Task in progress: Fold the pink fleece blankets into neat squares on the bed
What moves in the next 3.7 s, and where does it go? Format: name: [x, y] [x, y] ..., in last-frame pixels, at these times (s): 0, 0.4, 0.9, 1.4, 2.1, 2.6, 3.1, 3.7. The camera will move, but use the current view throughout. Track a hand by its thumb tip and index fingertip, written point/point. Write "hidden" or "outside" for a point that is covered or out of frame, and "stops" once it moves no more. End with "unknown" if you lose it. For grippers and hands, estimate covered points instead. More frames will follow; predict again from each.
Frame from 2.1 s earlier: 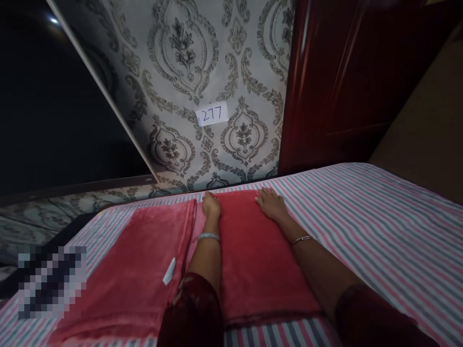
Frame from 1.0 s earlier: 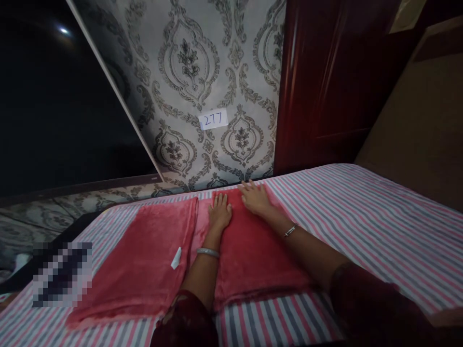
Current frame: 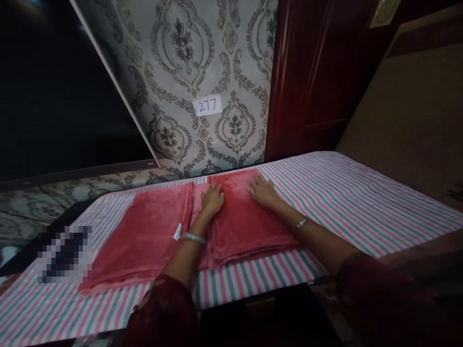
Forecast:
left hand: [222, 194]/[221, 186] [234, 222]/[231, 207] [235, 230]/[234, 213] [240, 262]/[241, 237] [221, 260]/[223, 248] [216, 257]/[221, 249] [223, 250]/[225, 231] [229, 258]/[228, 235]
right hand: [249, 189]/[248, 182] [257, 215]/[255, 199] [275, 213]/[273, 197] [258, 248]/[251, 229] [221, 215]/[211, 215] [214, 214]/[212, 219] [216, 195]/[211, 186] [208, 194]/[209, 183]

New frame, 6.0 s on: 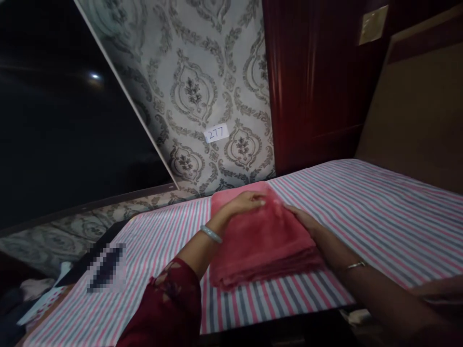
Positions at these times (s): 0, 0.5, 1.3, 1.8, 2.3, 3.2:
left hand: [263, 202]/[265, 195] [248, 186]/[246, 191] [265, 182]/[262, 187] [263, 182]/[257, 189] [245, 223]/[242, 233] [276, 278]/[297, 275]
right hand: [276, 203]/[261, 209] [284, 217]/[272, 207] [297, 229]/[295, 215] [295, 230]/[297, 216] [295, 230]/[290, 210] [314, 255]/[317, 231]

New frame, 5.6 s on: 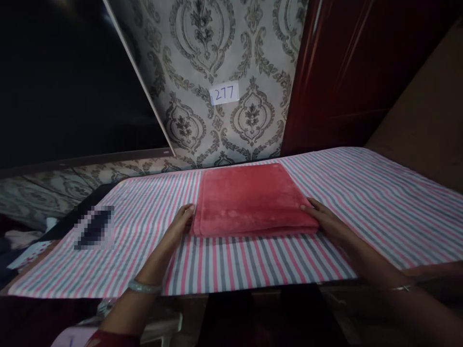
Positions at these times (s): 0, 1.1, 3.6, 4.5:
left hand: [198, 205]/[195, 205] [199, 231]/[197, 233] [208, 172]/[207, 176] [200, 209]/[193, 195]
right hand: [298, 203]/[295, 198] [307, 218]/[311, 222] [280, 166]/[277, 168] [308, 210]/[306, 198]

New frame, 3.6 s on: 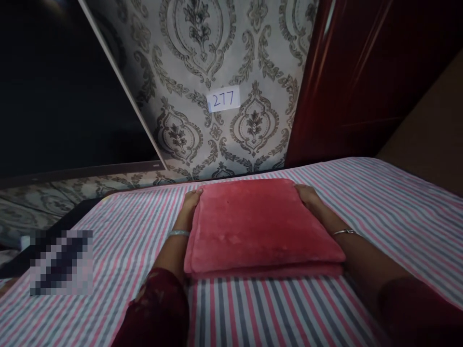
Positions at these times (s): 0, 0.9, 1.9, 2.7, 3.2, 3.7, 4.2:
left hand: [205, 189]/[205, 193] [196, 243]/[188, 221] [225, 185]/[227, 167] [220, 211]/[221, 198] [197, 242]/[194, 246] [193, 247]/[188, 251] [203, 217]/[200, 221]
right hand: [288, 181]/[285, 183] [334, 246]/[325, 226] [286, 166]/[287, 170] [313, 207]/[307, 209] [322, 236]/[318, 236] [318, 254]/[317, 252] [300, 210]/[301, 215]

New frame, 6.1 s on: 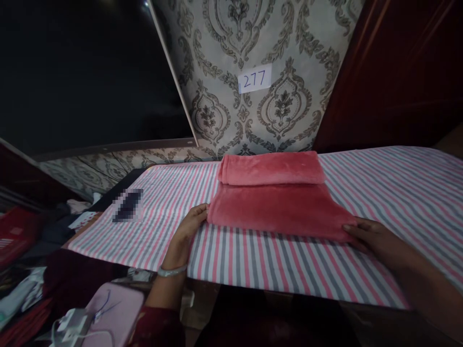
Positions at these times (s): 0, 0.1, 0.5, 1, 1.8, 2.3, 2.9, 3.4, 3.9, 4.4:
left hand: [217, 213]/[214, 216] [215, 213]/[212, 217] [219, 212]/[215, 218] [217, 210]/[213, 215] [267, 157]/[262, 154] [269, 181]/[272, 176] [220, 208]/[222, 193] [219, 210]/[216, 204] [217, 210]/[215, 208] [216, 207]/[221, 206]
right hand: [336, 223]/[352, 238] [337, 223]/[353, 238] [340, 223]/[347, 235] [340, 224]/[339, 232] [350, 217]/[339, 225] [351, 218]/[342, 226] [348, 218]/[342, 208] [339, 215]/[337, 211] [334, 215]/[331, 213] [330, 212]/[323, 212]

